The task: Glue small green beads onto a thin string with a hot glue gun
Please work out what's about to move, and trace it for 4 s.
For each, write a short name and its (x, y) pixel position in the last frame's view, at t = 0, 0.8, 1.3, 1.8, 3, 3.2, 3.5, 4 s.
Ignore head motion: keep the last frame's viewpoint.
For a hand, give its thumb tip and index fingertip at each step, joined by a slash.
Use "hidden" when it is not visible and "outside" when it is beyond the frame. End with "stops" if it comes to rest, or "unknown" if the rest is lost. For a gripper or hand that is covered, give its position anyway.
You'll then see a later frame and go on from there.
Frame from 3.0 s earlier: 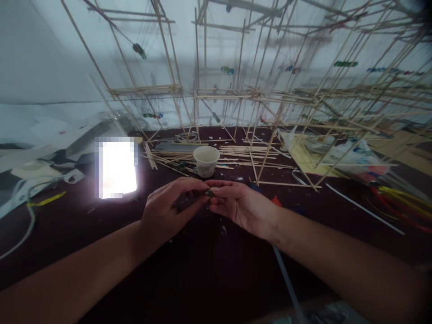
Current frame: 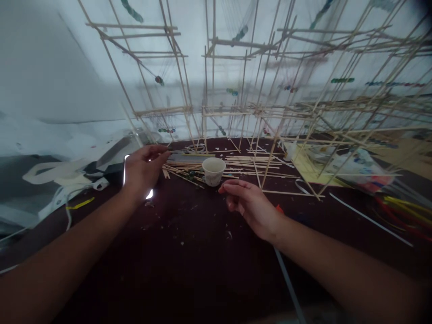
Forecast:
left hand: (169, 153)/(167, 145) (187, 166)/(186, 159) (189, 171)/(189, 163) (186, 199)/(189, 189) (192, 203)/(200, 201) (197, 209)/(205, 206) (186, 204)/(191, 207) (183, 213)/(186, 202)
right hand: (221, 185)/(223, 185) (222, 192)/(218, 188) (219, 193)/(216, 189) (216, 198)/(215, 193) (203, 211)/(206, 197) (200, 215)/(203, 201) (211, 207)/(210, 200) (206, 170)/(209, 166)

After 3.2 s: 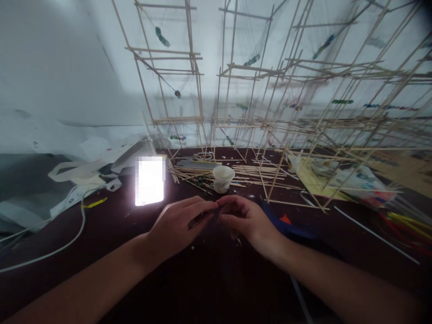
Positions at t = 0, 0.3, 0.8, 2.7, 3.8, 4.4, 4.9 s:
left hand: (211, 212)/(218, 210) (198, 208)/(202, 211) (193, 217)/(195, 207) (195, 222)/(196, 212) stops
right hand: (216, 217)/(217, 205) (224, 211)/(223, 204) (218, 176)/(220, 172) (219, 193)/(217, 184) (219, 194)/(218, 186) (217, 196)/(218, 190) (222, 194)/(220, 195)

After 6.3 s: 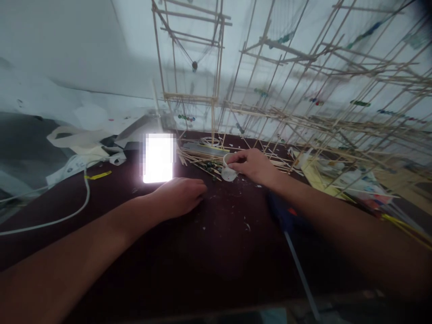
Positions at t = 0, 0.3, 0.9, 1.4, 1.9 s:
small green bead: hidden (227, 185) (221, 209) (225, 211) (225, 211)
right hand: (229, 164)/(228, 165) (230, 186)/(223, 185) (223, 213)/(216, 211) (289, 213)/(281, 201) (296, 228)/(284, 211)

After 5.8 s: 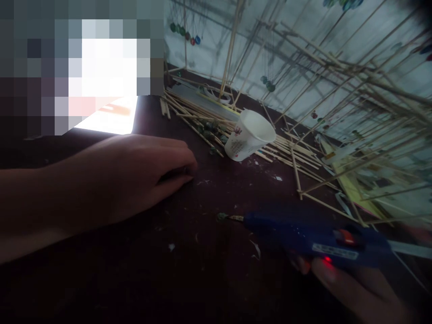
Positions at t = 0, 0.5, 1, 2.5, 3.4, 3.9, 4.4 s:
blue hot glue gun: hidden hidden (311, 237) (310, 234) (303, 244) (318, 257) hidden
left hand: (187, 173)/(186, 182) (187, 172)/(183, 180) (190, 174)/(188, 181) (187, 177)/(186, 179) (190, 180)/(191, 181) (189, 174)/(191, 179) (190, 173)/(194, 177)

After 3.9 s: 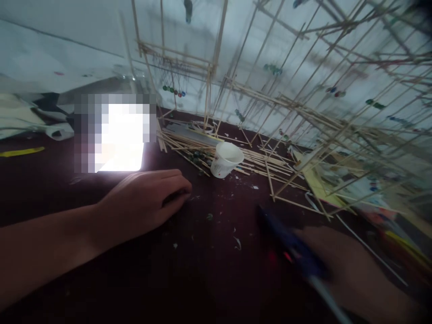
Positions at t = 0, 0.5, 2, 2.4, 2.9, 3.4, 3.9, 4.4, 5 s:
blue hot glue gun: (294, 248) hidden (304, 278) stops
thin string: hidden hidden (203, 194) (200, 208) (212, 213) (218, 208) (213, 212) (215, 214) (204, 234)
left hand: (185, 194)/(187, 197) (186, 193)/(188, 195) (203, 191)/(196, 199) (202, 205)/(195, 220) (211, 208)/(198, 223) (206, 201)/(194, 212) (206, 209)/(194, 215) (205, 222)/(197, 226) (204, 238)/(196, 249)

